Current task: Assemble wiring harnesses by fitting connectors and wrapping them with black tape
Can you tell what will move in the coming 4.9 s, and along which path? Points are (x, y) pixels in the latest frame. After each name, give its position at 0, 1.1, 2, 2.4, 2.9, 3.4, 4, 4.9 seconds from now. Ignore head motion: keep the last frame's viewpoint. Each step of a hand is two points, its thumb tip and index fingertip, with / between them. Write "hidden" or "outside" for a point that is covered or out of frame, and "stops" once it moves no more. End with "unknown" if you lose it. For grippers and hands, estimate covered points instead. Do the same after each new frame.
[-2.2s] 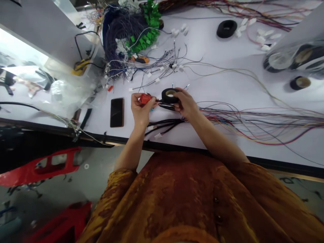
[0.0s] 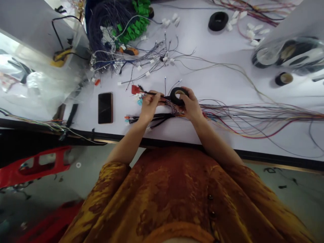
black tape roll: (178, 96) hidden (202, 87) stops
multicolored wiring harness: (204, 111) (190, 104) (191, 108) (193, 112) (193, 114) (188, 113) (180, 110) (180, 110)
thin pale wires with white connector: (228, 66) (228, 66) (228, 66) (228, 66) (244, 66) (233, 62) (224, 65) (217, 79)
left hand: (163, 93)/(163, 96) (163, 95)/(161, 100) (153, 100)/(153, 108) (155, 98)/(156, 98) (154, 101)/(155, 101) (155, 101)/(155, 101) (152, 85)/(151, 82) (99, 66)/(103, 69)
right hand: (178, 91)/(180, 88) (156, 124)/(157, 127) (210, 107)/(209, 106) (251, 117)/(247, 115) (263, 90)/(262, 88) (185, 57)/(184, 58) (180, 47)/(179, 55) (186, 59)/(189, 68)

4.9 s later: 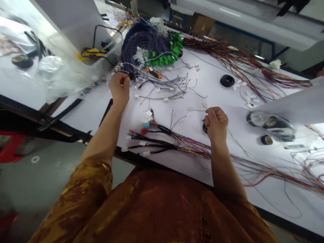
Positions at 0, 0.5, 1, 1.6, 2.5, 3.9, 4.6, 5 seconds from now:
multicolored wiring harness: (195, 146) (195, 146) (195, 146) (195, 146) (199, 146) (197, 145) (188, 144) (188, 144)
thin pale wires with white connector: (230, 134) (230, 137) (224, 143) hidden hidden hidden hidden hidden
small white connector: hidden hidden (169, 115) (160, 113) (161, 114) (166, 119) (161, 117) (161, 118)
left hand: (127, 78)/(129, 81) (120, 79)/(120, 85) (172, 118)/(173, 114) (166, 111)/(165, 113) (162, 108)/(161, 113) (168, 114)/(166, 119) (162, 112)/(162, 113) (163, 109)/(165, 112)
right hand: (210, 108)/(208, 114) (200, 114)/(199, 118) (187, 116)/(185, 120) (180, 119)/(180, 124) (169, 118)/(170, 121) (169, 120)/(168, 126) (173, 120)/(173, 124) (171, 118)/(174, 124)

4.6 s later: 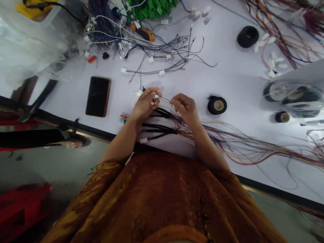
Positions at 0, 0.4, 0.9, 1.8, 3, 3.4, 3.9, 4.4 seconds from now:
multicolored wiring harness: (190, 130) (189, 130) (188, 128) (188, 127) (196, 128) (197, 129) (199, 129) (194, 132)
small white connector: (156, 97) (156, 99) (156, 93) (158, 96) (161, 99) (162, 100) (155, 102) (146, 104)
left hand: (158, 90)/(158, 91) (157, 85)/(161, 90) (157, 83)/(162, 90) (158, 85)/(159, 95) (164, 88)/(160, 102) (164, 90)/(160, 101) (163, 92)/(160, 101) (147, 95)/(148, 101)
right hand: (170, 99)/(171, 105) (169, 98)/(173, 104) (175, 89)/(171, 92) (168, 96)/(169, 100) (166, 99)/(166, 105) (166, 99)/(167, 104) (164, 100)/(165, 105) (152, 107)/(151, 109)

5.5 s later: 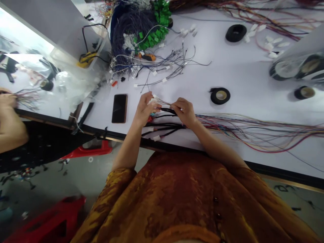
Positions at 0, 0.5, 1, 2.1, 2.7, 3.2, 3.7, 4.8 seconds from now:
black tape roll: (220, 96) (220, 96) (216, 95) (171, 99) (188, 104) (171, 107) (180, 66) hidden
multicolored wiring harness: (202, 123) (203, 124) (204, 122) (215, 118) (214, 122) (217, 123) (223, 97) (211, 122)
small white connector: (153, 100) (153, 98) (161, 92) (183, 114) (157, 94) (193, 118) (199, 98) hidden
left hand: (157, 101)/(155, 98) (168, 101)/(165, 106) (170, 98)/(168, 102) (180, 109)/(180, 110) (170, 95)/(169, 101) (183, 114)/(185, 113) (189, 94)/(191, 96) (175, 102)/(172, 107)
right hand: (171, 105)/(170, 110) (169, 107)/(169, 113) (217, 94)/(223, 90) (181, 95)/(183, 95) (185, 104)/(186, 95) (176, 100)/(178, 101) (188, 79)/(189, 79) unknown

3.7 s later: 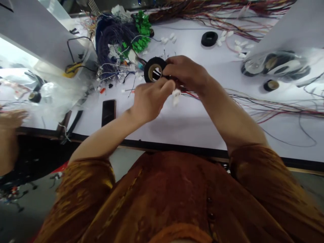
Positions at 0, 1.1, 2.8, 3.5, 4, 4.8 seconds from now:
black tape roll: (155, 70) hidden (172, 112) (154, 110) (171, 106) (192, 99)
multicolored wiring harness: (195, 95) (194, 118) (197, 116) (191, 119) (189, 117) (190, 116)
small white connector: (176, 97) hidden hidden (173, 134) (143, 116) hidden
left hand: (166, 94)/(169, 96) (159, 103)/(157, 108) (160, 105)/(160, 112) (164, 117)/(167, 116) (162, 111)/(162, 115) (163, 109)/(162, 113)

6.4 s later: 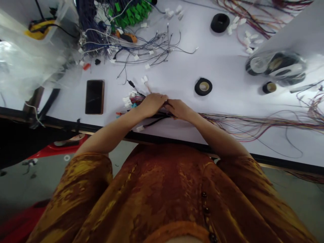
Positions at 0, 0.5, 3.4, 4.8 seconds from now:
multicolored wiring harness: (200, 118) (192, 113) (180, 114) (181, 115)
left hand: (161, 105)/(166, 101) (159, 107)/(159, 105) unknown
right hand: (165, 107)/(166, 109) (255, 119)/(255, 117) (303, 138)/(303, 135) (315, 126)/(310, 124)

